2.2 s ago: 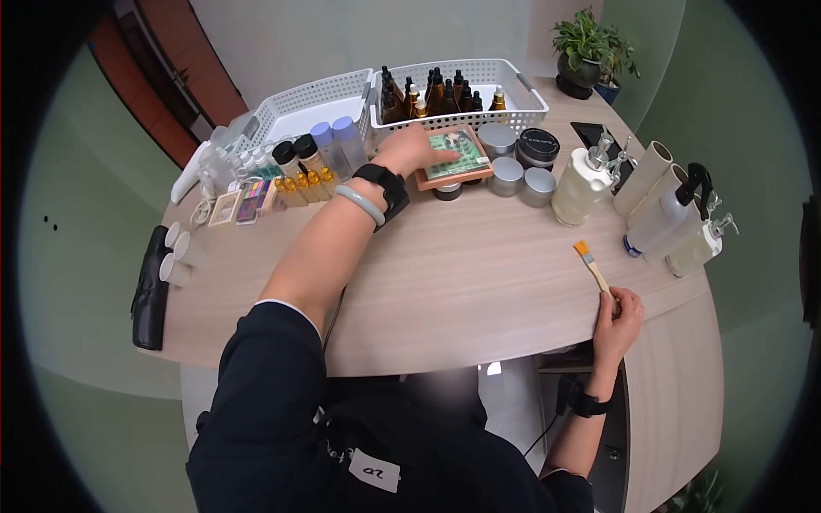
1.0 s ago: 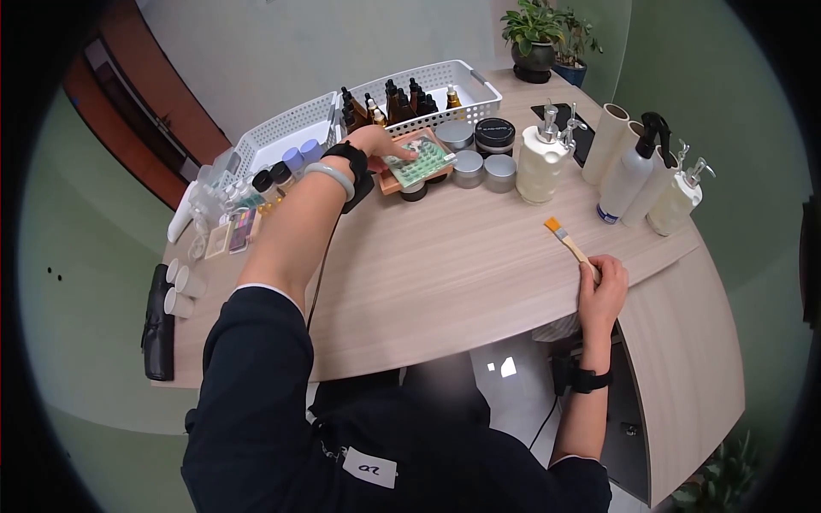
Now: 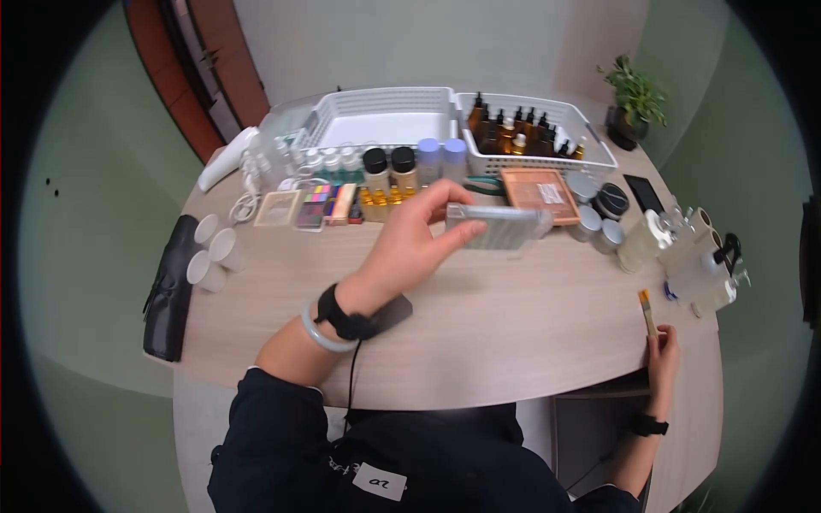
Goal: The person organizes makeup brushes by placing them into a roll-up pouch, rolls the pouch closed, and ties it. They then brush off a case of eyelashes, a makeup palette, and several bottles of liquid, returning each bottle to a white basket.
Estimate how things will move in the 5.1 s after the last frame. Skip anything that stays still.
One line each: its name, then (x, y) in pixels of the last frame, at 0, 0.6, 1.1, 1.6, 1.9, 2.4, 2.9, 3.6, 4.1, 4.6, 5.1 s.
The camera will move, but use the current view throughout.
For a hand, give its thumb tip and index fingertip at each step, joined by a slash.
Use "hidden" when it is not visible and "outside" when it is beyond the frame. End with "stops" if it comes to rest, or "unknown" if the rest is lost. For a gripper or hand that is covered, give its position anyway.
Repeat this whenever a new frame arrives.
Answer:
wooden brush with orange bristles: (649, 321) (465, 194) (399, 232) (439, 396) (435, 246) (333, 368) (387, 266) (474, 225) (456, 264) (394, 348) (543, 293)
green false eyelash case: (498, 227) (392, 303) (391, 311) (400, 277) (349, 286) (331, 280) (323, 282) (404, 266) (410, 279) (410, 275) (420, 306)
left hand: (479, 228)/(470, 209) (359, 248)/(395, 240) (359, 252)/(389, 242) (376, 238)/(409, 241) (353, 257)/(396, 259) (342, 260)/(367, 263) (337, 264)/(359, 266) (349, 237)/(392, 228) (365, 242)/(401, 237) (370, 254)/(403, 258) (397, 262)/(412, 262)
right hand: (653, 335)/(658, 330) (514, 182)/(501, 169) (423, 225)/(416, 217) (446, 429)/(448, 402) (451, 294)/(445, 261) (357, 383)/(344, 361) (394, 324)/(379, 305) (508, 221)/(486, 217) (454, 292)/(441, 272) (410, 369)/(405, 363) (550, 311)/(546, 306)

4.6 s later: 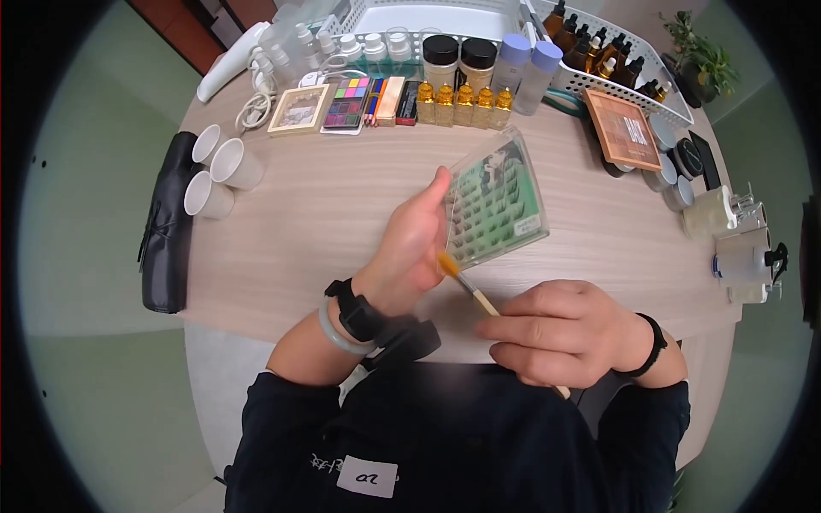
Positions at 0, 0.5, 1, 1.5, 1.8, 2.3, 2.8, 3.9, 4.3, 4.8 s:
wooden brush with orange bristles: (498, 318) (662, 264) (675, 284) (665, 297) (664, 298) (662, 296) (667, 287) (535, 357) (599, 169) (549, 190)
green false eyelash case: (494, 201) (500, 241) (543, 229) stops
peach eyeshadow palette: (622, 130) (622, 130) (622, 130) (622, 130) (623, 134) (625, 118) (523, 238) (491, 216) (446, 203) (436, 205)
left hand: (444, 169)/(486, 179) (480, 183)/(494, 183) (536, 189)/(532, 186) (590, 157)/(567, 150) (613, 125)/(602, 133) (606, 111)/(604, 115) (554, 184)/(569, 203) (468, 189)/(495, 202) (473, 197)/(523, 233) (480, 219)/(526, 240)
right hand: (519, 348)/(516, 342) (664, 287)/(663, 281) (683, 287)/(675, 283) (673, 298)/(666, 297) (672, 297)/(666, 297) (670, 295)/(665, 295) (684, 291)/(673, 281) (540, 397)/(543, 384) (601, 211)/(584, 161) (538, 295)/(517, 277)

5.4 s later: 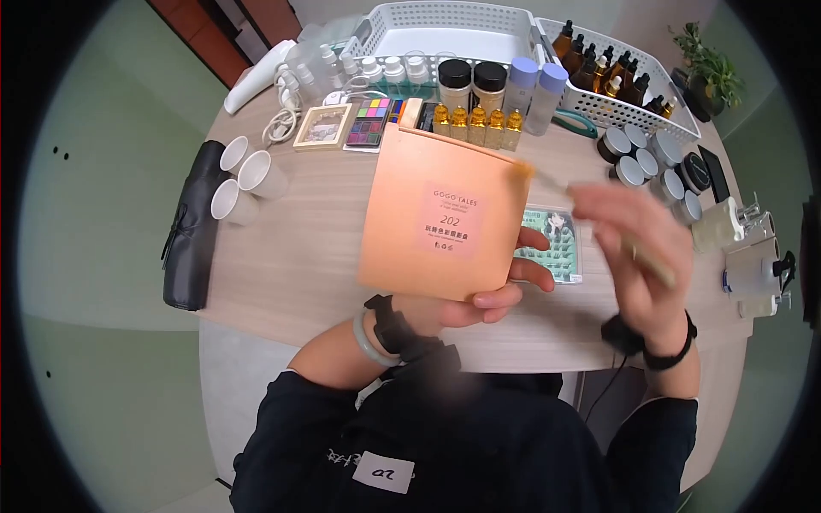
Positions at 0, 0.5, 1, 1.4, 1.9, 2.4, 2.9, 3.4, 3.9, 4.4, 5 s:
wooden brush with orange bristles: (597, 215) (565, 291) (661, 188) (682, 190) (621, 251) (572, 225) (493, 276) (564, 325) (680, 292) (683, 312) (679, 310)
peach eyeshadow palette: (446, 215) (455, 201) (544, 224) (538, 216) (516, 208) (529, 227) (515, 212) (530, 215) (553, 213) (643, 156) (642, 156)
left hand: (485, 242)/(540, 239) (473, 209)/(510, 223) (492, 203)/(510, 189) (483, 198)/(510, 193) (456, 180)/(512, 176) (461, 185)/(543, 195) (436, 179)/(528, 193) (479, 199)/(516, 201) (520, 189)/(530, 189) (631, 134)/(623, 141) (626, 135)/(617, 146)
right hand: (591, 248)/(578, 231) (581, 300)/(569, 285) (669, 204)/(663, 191) (695, 221)/(679, 204) (614, 278)/(607, 260) (574, 248)/(560, 218) (512, 309)/(487, 283) (585, 363)/(583, 349) (680, 301)/(677, 295) (685, 316)/(681, 312) (680, 314)/(677, 310)

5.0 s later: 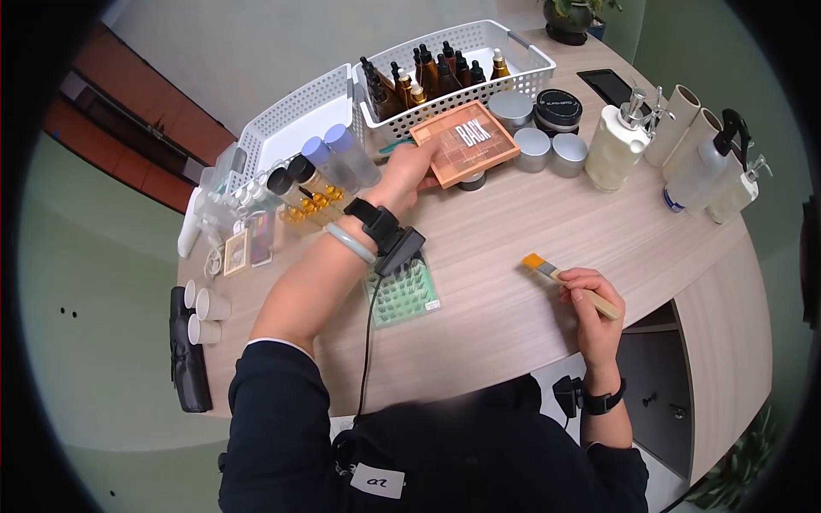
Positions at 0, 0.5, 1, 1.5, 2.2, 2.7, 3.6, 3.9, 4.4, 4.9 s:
wooden brush with orange bristles: (571, 285) (561, 289) (562, 291) (566, 288) (568, 289) (569, 289) (568, 292) (571, 288) (448, 331) (303, 311)
green false eyelash case: (403, 290) (403, 290) (439, 170) (468, 138) (464, 137) (458, 137) stops
amber glass dropper bottle: (386, 103) (386, 103) (386, 103) (386, 103) (386, 103) (386, 103) (361, 79) (293, 84) (350, 299) (321, 301)
left hand: (434, 135)/(441, 148) (393, 317)/(391, 245) (434, 219)/(424, 137) (473, 178)/(459, 119) (468, 164)/(455, 118) (381, 98)/(360, 92) (342, 57)/(324, 56) (257, 49)/(265, 43) (343, 318)/(338, 294) (316, 317)/(302, 296)
right hand: (574, 289)/(568, 286) (564, 292)/(558, 289) (566, 293)/(560, 291) (569, 288)/(564, 287) (571, 290)/(566, 289) (571, 289)/(566, 289) (572, 290)/(566, 288) (581, 286)/(578, 279) (465, 341)/(468, 309) (302, 320)/(310, 316)

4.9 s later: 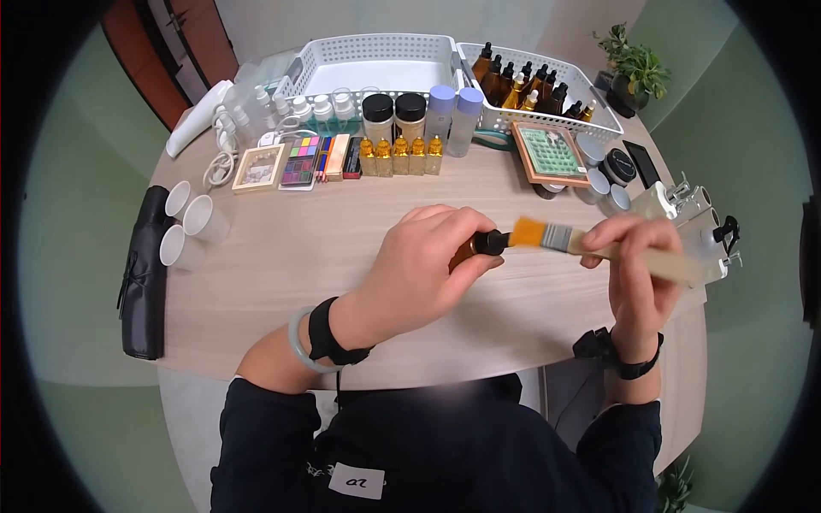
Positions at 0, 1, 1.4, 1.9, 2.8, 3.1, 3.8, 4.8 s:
wooden brush with orange bristles: (605, 248) (571, 231) (515, 263) (506, 328) (529, 206) (536, 240) (450, 270) (523, 294)
amber glass dropper bottle: (471, 249) (457, 264) (447, 255) (448, 235) (425, 239) (424, 224) (439, 220) (423, 227)
left hand: (484, 263)/(485, 236) (451, 183)/(492, 187) (434, 172)/(471, 188) (428, 168)/(443, 182) (405, 154)/(438, 174) (384, 154)/(412, 170) (423, 175)/(434, 189) (405, 179)/(421, 193)
right hand: (610, 255)/(607, 254) (563, 271)/(564, 242) (509, 306)/(521, 272) (488, 343)/(493, 313) (548, 218)/(522, 206) (558, 230)/(533, 226) (455, 289)/(450, 271) (519, 316)/(524, 306)

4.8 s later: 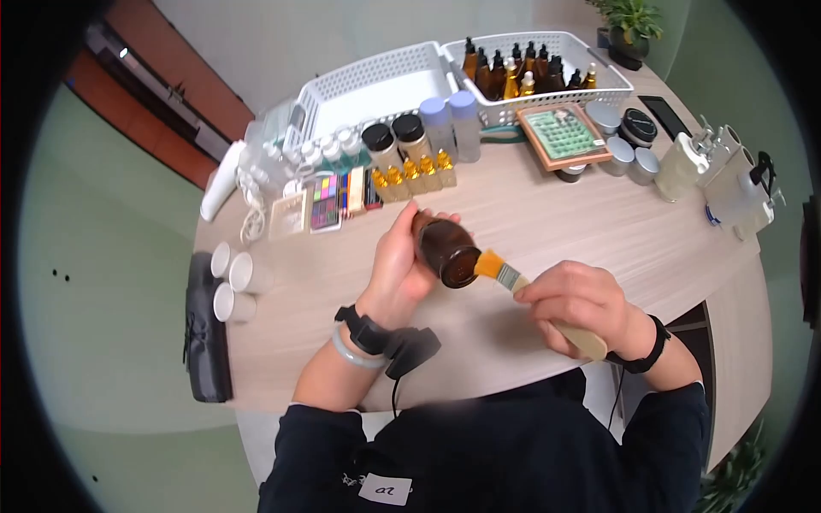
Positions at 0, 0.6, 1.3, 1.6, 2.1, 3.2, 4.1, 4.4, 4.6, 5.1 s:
wooden brush with orange bristles: (539, 301) (644, 280) (657, 284) (657, 284) (657, 284) (653, 283) (650, 282) (651, 280) (647, 281) (522, 281)
amber glass dropper bottle: (444, 245) (528, 184) (513, 68) (503, 73) (502, 82) (495, 87) stops
amber glass dropper bottle: (484, 77) (484, 77) hidden hidden hidden (474, 71) (466, 36) outside (445, 76) (430, 285)
left hand: (413, 203)/(431, 214) (520, 136)/(519, 144) (516, 21)/(505, 29) (505, 31)/(492, 36) (509, 59)/(496, 63) (478, 66)/(466, 54) (464, 13)/(446, 13) outside (421, 17)/(432, 18) (438, 294)/(436, 266)
right hand: (540, 324)/(539, 316) (641, 286)/(638, 281) (657, 288)/(653, 285) (657, 289)/(654, 286) (656, 288)/(653, 285) (652, 286)/(649, 284) (650, 284)/(647, 281) (655, 280)/(650, 276) (656, 278)/(651, 270) (537, 277)/(525, 247)

